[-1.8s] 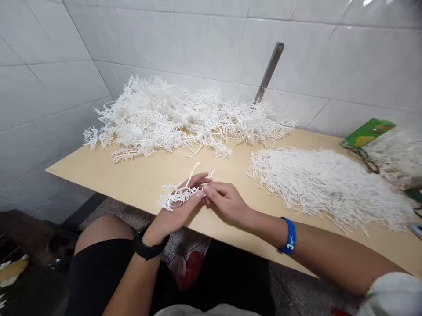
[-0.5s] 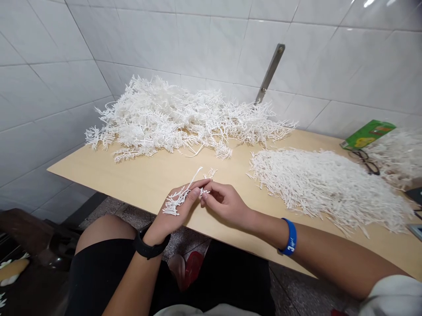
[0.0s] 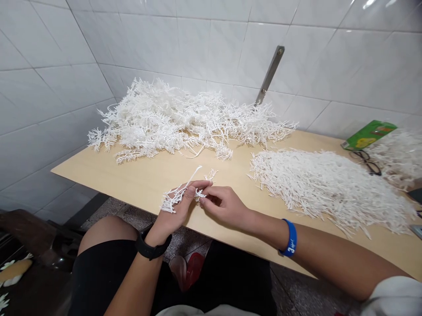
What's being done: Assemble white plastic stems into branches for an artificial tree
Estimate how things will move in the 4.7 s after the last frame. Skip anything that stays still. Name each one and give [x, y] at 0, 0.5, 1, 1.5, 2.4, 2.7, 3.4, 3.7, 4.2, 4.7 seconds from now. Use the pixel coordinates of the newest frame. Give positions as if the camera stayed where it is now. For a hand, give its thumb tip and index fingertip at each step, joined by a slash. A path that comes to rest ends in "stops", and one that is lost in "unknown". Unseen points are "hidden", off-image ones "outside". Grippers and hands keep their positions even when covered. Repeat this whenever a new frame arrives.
white plastic branch sprig: [180, 193] [179, 193] [164, 184] [181, 188] [176, 190] [173, 183] [186, 187] [166, 179] [189, 186] [191, 186]
left hand: [196, 186]/[209, 182] [202, 192]/[211, 188] [186, 179]/[195, 189] [201, 187]/[206, 172] [190, 183]/[199, 188] [187, 179]/[199, 179] [202, 187]/[209, 179] [186, 179]/[199, 188] [204, 190]/[209, 175] [205, 194]/[212, 177]
right hand: [200, 200]/[203, 208] [201, 199]/[204, 211] [204, 214]/[213, 224] [204, 198]/[197, 188] [208, 205]/[216, 213] [208, 194]/[203, 195] [202, 202]/[204, 210] [209, 210]/[215, 219] [199, 202]/[195, 196] [202, 202]/[196, 202]

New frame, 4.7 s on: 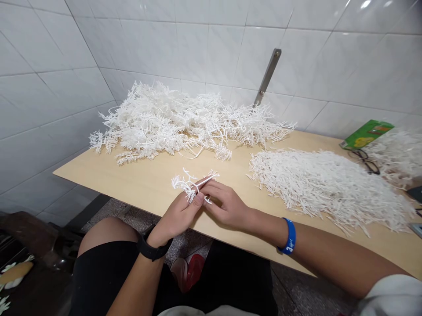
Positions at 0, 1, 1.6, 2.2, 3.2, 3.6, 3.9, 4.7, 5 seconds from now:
white plastic branch sprig: [191, 186] [192, 185] [192, 185] [194, 185] [166, 185] [168, 185] [175, 187] [186, 190] [184, 190]
left hand: [205, 193]/[211, 177] [203, 190]/[212, 178] [201, 189]/[212, 182] [202, 190]/[211, 181] [184, 179]/[197, 191] [182, 177]/[194, 178] [193, 181]/[200, 171] [202, 192]/[212, 178] [204, 192]/[213, 184]
right hand: [202, 202]/[196, 201] [203, 202]/[203, 206] [202, 201]/[201, 202] [205, 201]/[204, 207] [205, 210]/[213, 220] [213, 184]/[203, 182] [202, 194]/[199, 185] [204, 201]/[198, 202] [203, 203]/[210, 212]

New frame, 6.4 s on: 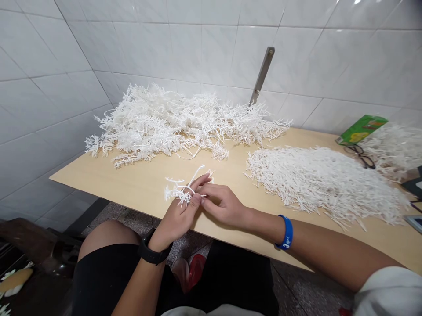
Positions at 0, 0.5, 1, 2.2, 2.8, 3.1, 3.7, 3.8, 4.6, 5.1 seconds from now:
white plastic branch sprig: [183, 190] [187, 186] [188, 188] [180, 198] [178, 200] [179, 199] [170, 194] [172, 196] [167, 194] [164, 192]
left hand: [200, 193]/[207, 176] [198, 190]/[207, 180] [200, 194]/[211, 184] [201, 194]/[208, 184] [201, 194]/[209, 182] [200, 192]/[207, 184] [188, 183]/[202, 176] [192, 185]/[203, 174] unknown
right hand: [200, 199]/[202, 207] [204, 199]/[202, 202] [199, 207]/[199, 211] [197, 208]/[198, 217] [201, 200]/[200, 210] [201, 195]/[207, 211] [205, 187]/[198, 185] [201, 193]/[195, 185] [195, 223]/[204, 232] [206, 185]/[198, 182]

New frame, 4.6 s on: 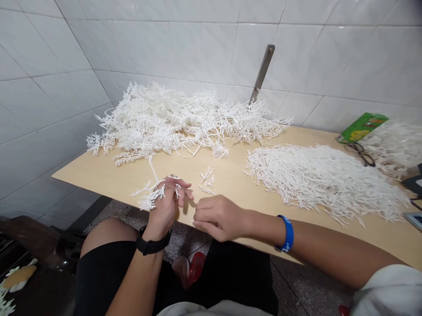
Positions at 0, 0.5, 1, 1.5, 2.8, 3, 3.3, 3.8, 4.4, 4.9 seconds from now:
white plastic branch sprig: [167, 191] [164, 190] [177, 194] [168, 192] [183, 192] [182, 190] [185, 186] [183, 181] [186, 185] [183, 187]
right hand: [195, 219]/[204, 228] [206, 183]/[198, 179] [196, 200]/[199, 207] [198, 200]/[200, 209] [200, 196]/[203, 207] [197, 199]/[209, 210] [201, 201]/[212, 207] [201, 196]/[212, 204] [203, 198]/[209, 204] [202, 203]/[212, 209]

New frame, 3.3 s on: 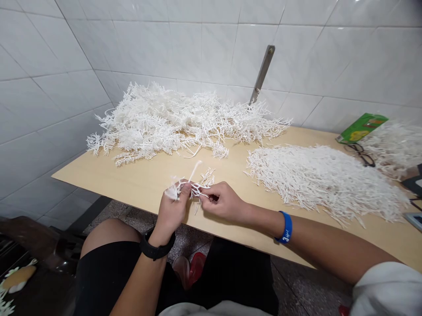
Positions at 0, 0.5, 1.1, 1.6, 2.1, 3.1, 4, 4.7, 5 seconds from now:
white plastic branch sprig: [185, 186] [183, 181] [187, 185] [183, 188] [173, 185] [183, 188] [196, 179] [193, 189] [196, 189]
left hand: [192, 182]/[198, 188] [184, 178]/[192, 177] [200, 187]/[205, 182] [195, 184]/[200, 188] [191, 181]/[194, 182] [192, 185]/[196, 184] [197, 185]/[195, 202] [200, 189]/[195, 210] [198, 187]/[193, 196]
right hand: [201, 201]/[213, 208] [202, 197]/[213, 205] [204, 198]/[210, 204] [202, 204]/[213, 209] [200, 194]/[215, 203] [199, 199]/[208, 208] [219, 174]/[218, 185] [200, 194]/[196, 188] [200, 195]/[196, 181]

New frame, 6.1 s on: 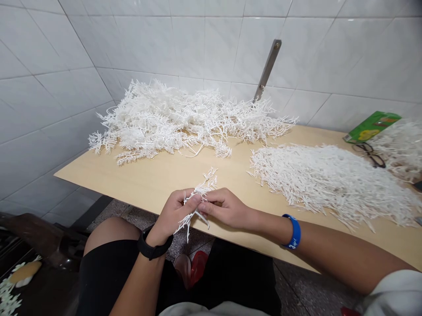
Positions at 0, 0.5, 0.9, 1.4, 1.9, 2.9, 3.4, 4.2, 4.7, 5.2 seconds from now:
white plastic branch sprig: [196, 204] [197, 207] [201, 204] [204, 195] [206, 196] [198, 223] [205, 195] [199, 212] [204, 196] [197, 204]
left hand: [202, 195]/[201, 212] [192, 188]/[184, 207] [199, 187]/[191, 203] [198, 182]/[198, 173] [205, 193]/[212, 179] [189, 181]/[198, 189] [204, 188]/[210, 180] [184, 178]/[193, 188] [203, 188]/[213, 183] [202, 185]/[207, 186]
right hand: [197, 208]/[206, 220] [202, 203]/[212, 218] [199, 204]/[201, 209] [205, 189]/[211, 202] [204, 197]/[206, 208] [201, 216]/[206, 226] [203, 196]/[209, 209] [198, 210]/[207, 220] [200, 196]/[210, 209] [199, 197]/[210, 210]

